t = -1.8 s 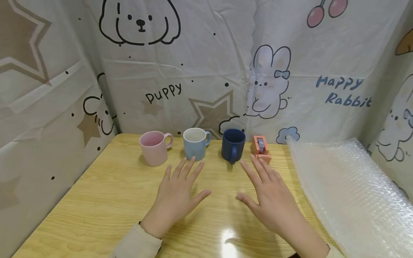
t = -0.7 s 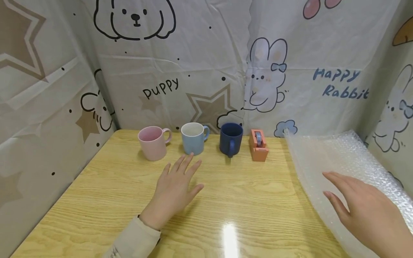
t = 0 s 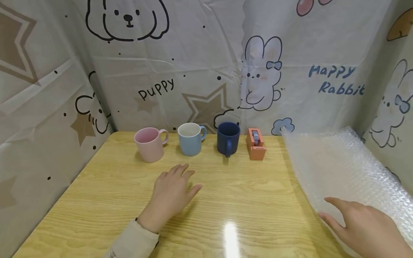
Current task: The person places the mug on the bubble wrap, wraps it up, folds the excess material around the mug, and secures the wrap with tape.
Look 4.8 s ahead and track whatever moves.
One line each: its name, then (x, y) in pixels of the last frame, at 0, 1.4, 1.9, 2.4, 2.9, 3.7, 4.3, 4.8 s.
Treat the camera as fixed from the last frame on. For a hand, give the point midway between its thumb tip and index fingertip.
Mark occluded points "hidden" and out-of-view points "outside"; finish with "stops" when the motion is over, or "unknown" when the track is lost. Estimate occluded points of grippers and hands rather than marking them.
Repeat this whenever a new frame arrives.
bubble wrap sheet: (342, 183) (342, 183) (347, 186) (313, 154) (247, 180) (221, 189) (220, 198) (220, 199)
left hand: (193, 177) (189, 179) (176, 192) (160, 203) (134, 208) unknown
right hand: (315, 205) (350, 184) (358, 180) (324, 173) (279, 209) (251, 215) (247, 237) (246, 250)

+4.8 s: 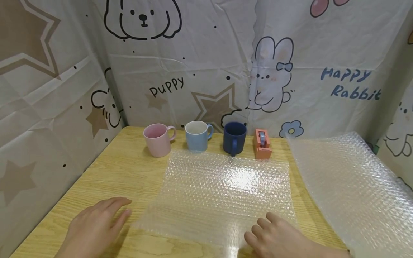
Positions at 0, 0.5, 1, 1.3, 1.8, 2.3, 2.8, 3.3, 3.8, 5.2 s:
pink mug: (157, 140) (157, 140) (157, 140) (157, 140) (157, 140) (164, 138) (165, 138) (166, 126) (181, 133) (227, 180)
left hand: (131, 205) (150, 199) (167, 169) (166, 147) (163, 133) (161, 129) (161, 130) (161, 119) (180, 127) (225, 166)
right hand: (245, 248) (243, 231) (264, 204) (263, 193) (260, 177) (263, 173) (273, 167) (288, 163) (289, 163) (285, 166)

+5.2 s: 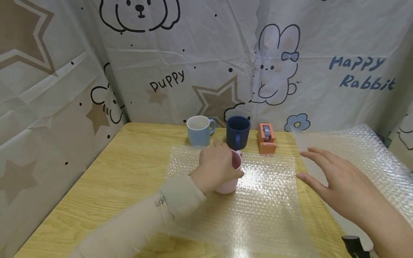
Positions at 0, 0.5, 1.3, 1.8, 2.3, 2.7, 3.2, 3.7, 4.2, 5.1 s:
bubble wrap sheet: (232, 204) (232, 204) (232, 204) (232, 204) (232, 204) (232, 204) (217, 202) (212, 201) (205, 203) (204, 201)
left hand: (228, 163) (232, 167) (211, 151) (193, 149) (185, 144) (180, 140) (181, 141) (184, 143) (186, 144) (181, 141)
right hand: (291, 163) (288, 163) (289, 164) (286, 165) (287, 155) (279, 158) (278, 163) (273, 155) (257, 151) (230, 169)

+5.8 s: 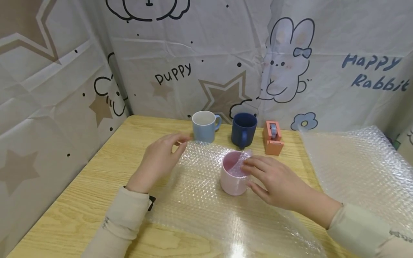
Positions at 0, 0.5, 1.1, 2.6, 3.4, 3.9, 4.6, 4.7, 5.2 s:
bubble wrap sheet: (225, 203) (225, 202) (225, 202) (230, 205) (232, 207) (232, 208) (234, 210) stops
left hand: (185, 141) (174, 139) (186, 147) (228, 156) (229, 178) (228, 180) (230, 183) unknown
right hand: (237, 173) (237, 174) (239, 174) (238, 173) (239, 174) (242, 173) (257, 196) (262, 207) (278, 251)

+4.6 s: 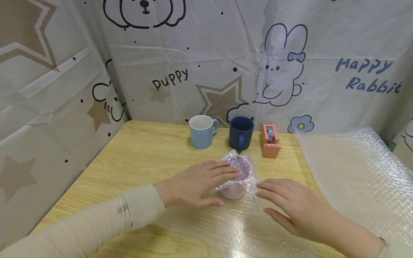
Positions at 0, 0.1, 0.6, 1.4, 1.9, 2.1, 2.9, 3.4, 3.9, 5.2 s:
bubble wrap sheet: (230, 214) (231, 214) (231, 214) (232, 214) (232, 213) (232, 212) (225, 205) (224, 204) (225, 202) (213, 200)
right hand: (253, 199) (258, 209) (274, 254) outside (288, 253) (287, 241) (242, 155) (231, 155) (231, 156) (236, 179)

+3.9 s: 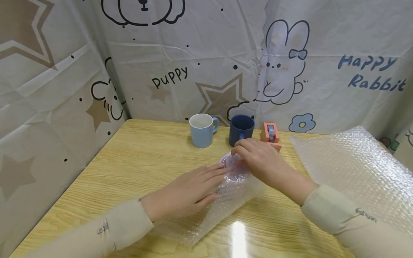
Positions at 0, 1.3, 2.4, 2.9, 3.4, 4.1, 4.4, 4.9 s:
bubble wrap sheet: (225, 202) (213, 199) (220, 197) (227, 192) (231, 187) stops
left hand: (218, 183) (153, 218) (183, 183) (211, 161) (231, 145) (235, 150) (232, 156) (229, 166)
right hand: (231, 156) (236, 179) stops

